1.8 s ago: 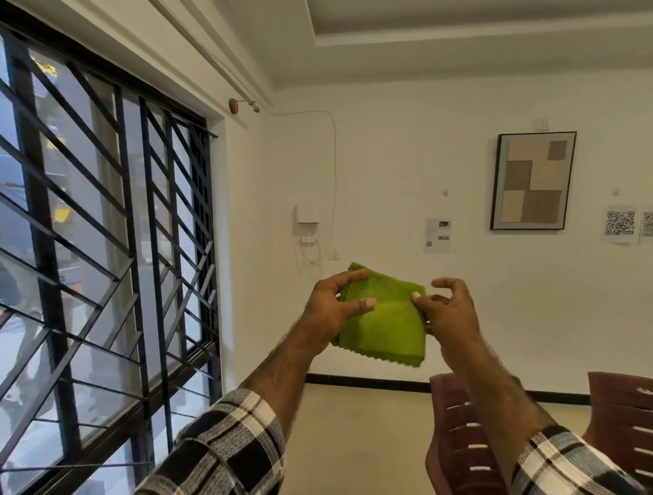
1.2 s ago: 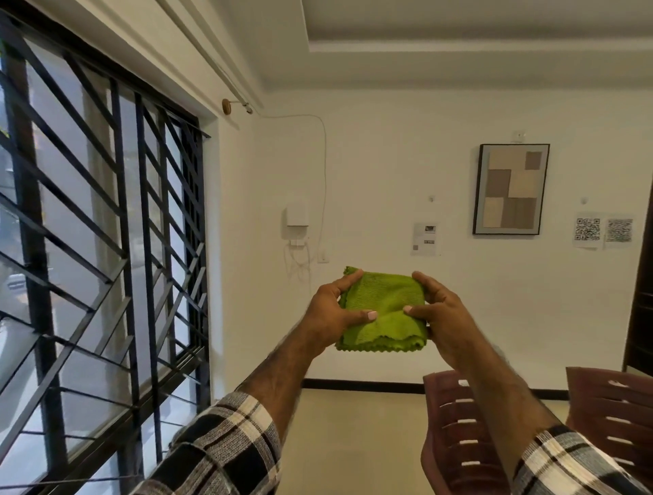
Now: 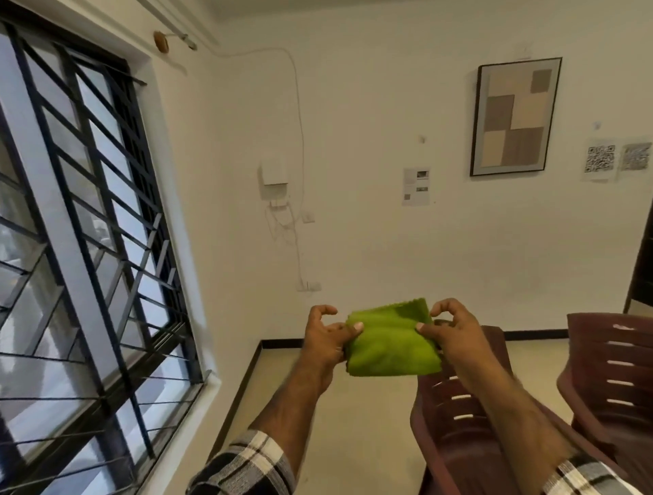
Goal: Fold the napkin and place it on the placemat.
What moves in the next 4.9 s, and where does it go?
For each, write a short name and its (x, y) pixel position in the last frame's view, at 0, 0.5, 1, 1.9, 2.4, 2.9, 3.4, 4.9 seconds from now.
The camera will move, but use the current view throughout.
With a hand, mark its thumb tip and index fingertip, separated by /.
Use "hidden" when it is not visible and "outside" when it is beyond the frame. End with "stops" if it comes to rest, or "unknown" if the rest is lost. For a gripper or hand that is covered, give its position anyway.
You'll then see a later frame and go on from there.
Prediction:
lime green napkin: (393, 340) (398, 356) (437, 395) (359, 297) (386, 280) (440, 264) (536, 277) outside
left hand: (363, 329)/(342, 316) (385, 354)/(384, 339) (423, 388)/(432, 374) (352, 294)/(354, 288) (380, 279)/(379, 272) (441, 258)/(443, 259) (536, 271)/(539, 273) outside
right hand: (420, 329)/(431, 321) (420, 361)/(427, 345) (452, 404)/(454, 394) (364, 295)/(366, 295) (387, 278)/(389, 273) (442, 263)/(445, 265) (546, 273)/(546, 276) outside

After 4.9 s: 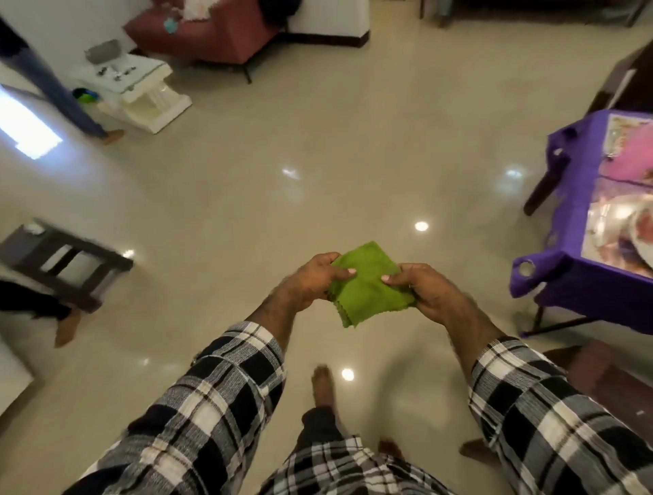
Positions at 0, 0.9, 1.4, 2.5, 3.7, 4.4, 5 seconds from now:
lime green napkin: (367, 283) outside outside outside hidden hidden hidden
left hand: (355, 273)/(353, 270) (624, 200)/outside outside outside (518, 72)/(535, 61) (566, 15)/(575, 3) outside
right hand: (383, 281)/(382, 281) outside outside outside (558, 99)/(583, 89) (605, 21)/(623, 13) outside

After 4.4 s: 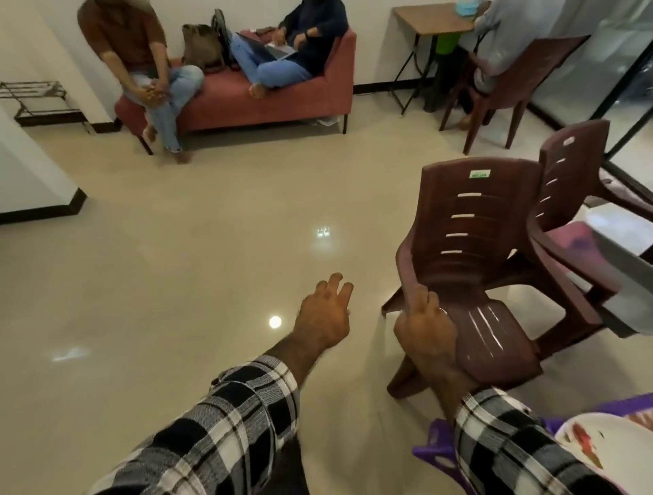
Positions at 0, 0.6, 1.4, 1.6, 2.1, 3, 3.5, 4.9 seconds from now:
left hand: (348, 312)/(348, 285) (364, 187)/(367, 162) (442, 110)/(453, 96) (471, 109)/(487, 97) (556, 94)/(572, 81) outside outside (583, 251)/(581, 257)
right hand: (407, 325)/(418, 304) (385, 204)/(395, 190) (455, 132)/(471, 123) (478, 132)/(497, 126) (558, 114)/(577, 109) outside outside (562, 248)/(559, 254)

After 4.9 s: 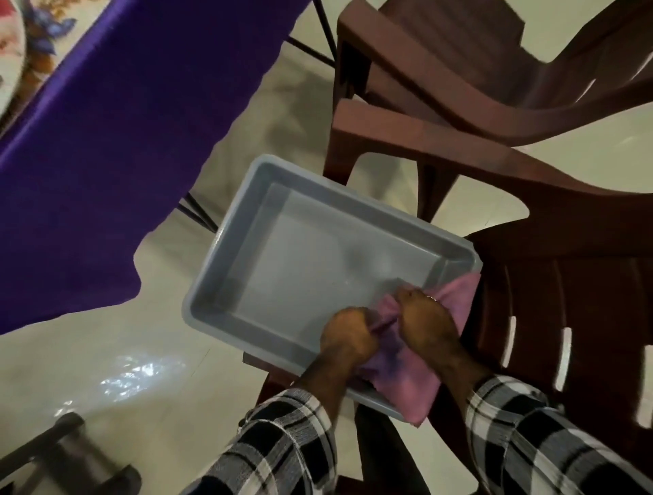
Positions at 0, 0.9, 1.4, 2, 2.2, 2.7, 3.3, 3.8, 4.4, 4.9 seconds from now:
pink-purple napkin: (410, 357) outside hidden hidden hidden hidden hidden hidden hidden hidden

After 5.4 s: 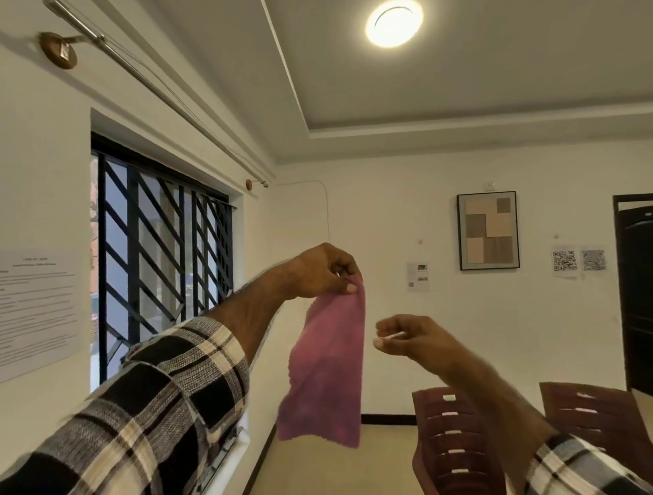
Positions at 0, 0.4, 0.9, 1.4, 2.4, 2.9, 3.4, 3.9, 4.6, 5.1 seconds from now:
pink-purple napkin: (329, 367) (331, 366) (322, 345) (331, 368) (356, 362) (331, 393) (327, 357) (345, 356) (355, 367) (336, 387)
left hand: (353, 288)/(359, 284) (329, 264)/(327, 268) (287, 246)/(288, 252) (264, 369)/(263, 364) (332, 306)/(334, 307) (345, 307)/(337, 309) (279, 307)/(276, 312) (279, 335)/(283, 336) (284, 329)/(283, 335) (286, 324)/(283, 326)
right hand: (375, 340)/(376, 330) (339, 339)/(348, 353) (358, 335)/(357, 348) (359, 306)/(356, 311) (419, 372)/(421, 368) (346, 345)/(338, 354) (389, 354)/(389, 347) (412, 338)/(406, 339) (430, 340)/(416, 335) (402, 359)/(400, 355)

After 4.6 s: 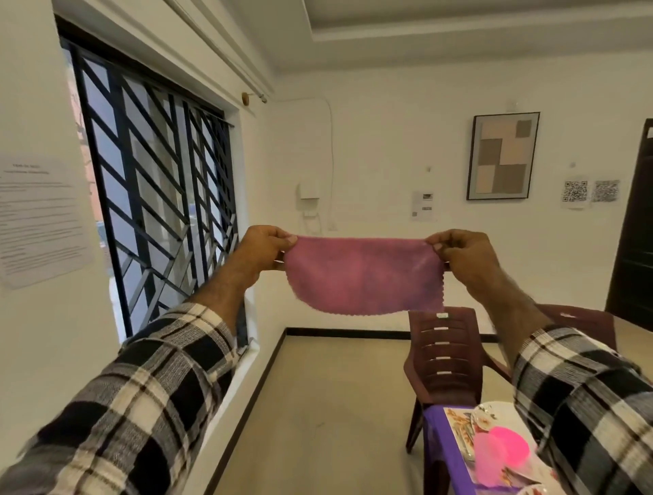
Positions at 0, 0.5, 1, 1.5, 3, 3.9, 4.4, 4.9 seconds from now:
pink-purple napkin: (365, 275) (348, 291) (354, 300) (356, 298) (361, 316) (349, 320) (353, 318) (347, 311)
left hand: (295, 239)/(294, 244) (298, 233)/(294, 235) (338, 264)/(338, 264) (342, 251)/(344, 252) (353, 274)/(345, 272) (345, 273)/(344, 273) (353, 262)/(345, 276) (355, 256)/(349, 268)
right hand: (442, 251)/(429, 245) (415, 265)/(413, 261) (367, 261)/(360, 267) (366, 245)/(361, 251) (359, 261)/(359, 258) (369, 284)/(368, 290) (389, 302)/(386, 300) (393, 309)/(388, 301)

